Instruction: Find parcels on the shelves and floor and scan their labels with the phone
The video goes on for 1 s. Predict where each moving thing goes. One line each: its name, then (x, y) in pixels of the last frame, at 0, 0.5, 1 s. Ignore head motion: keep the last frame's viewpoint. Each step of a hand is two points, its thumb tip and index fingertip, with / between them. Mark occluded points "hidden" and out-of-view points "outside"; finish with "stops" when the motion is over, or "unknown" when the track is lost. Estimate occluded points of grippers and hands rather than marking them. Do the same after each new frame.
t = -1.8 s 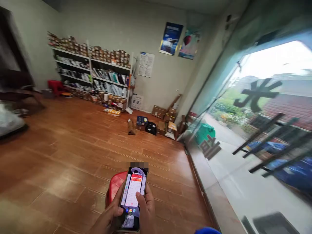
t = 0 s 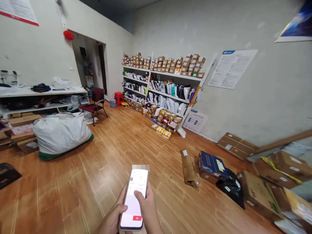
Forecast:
smartphone: (135, 199) (139, 133) (151, 115)
left hand: (128, 203)/(128, 183) (136, 132)/(135, 133) (149, 114)/(149, 115)
right hand: (136, 191)/(137, 182) (142, 131)/(140, 126) (152, 114)/(152, 113)

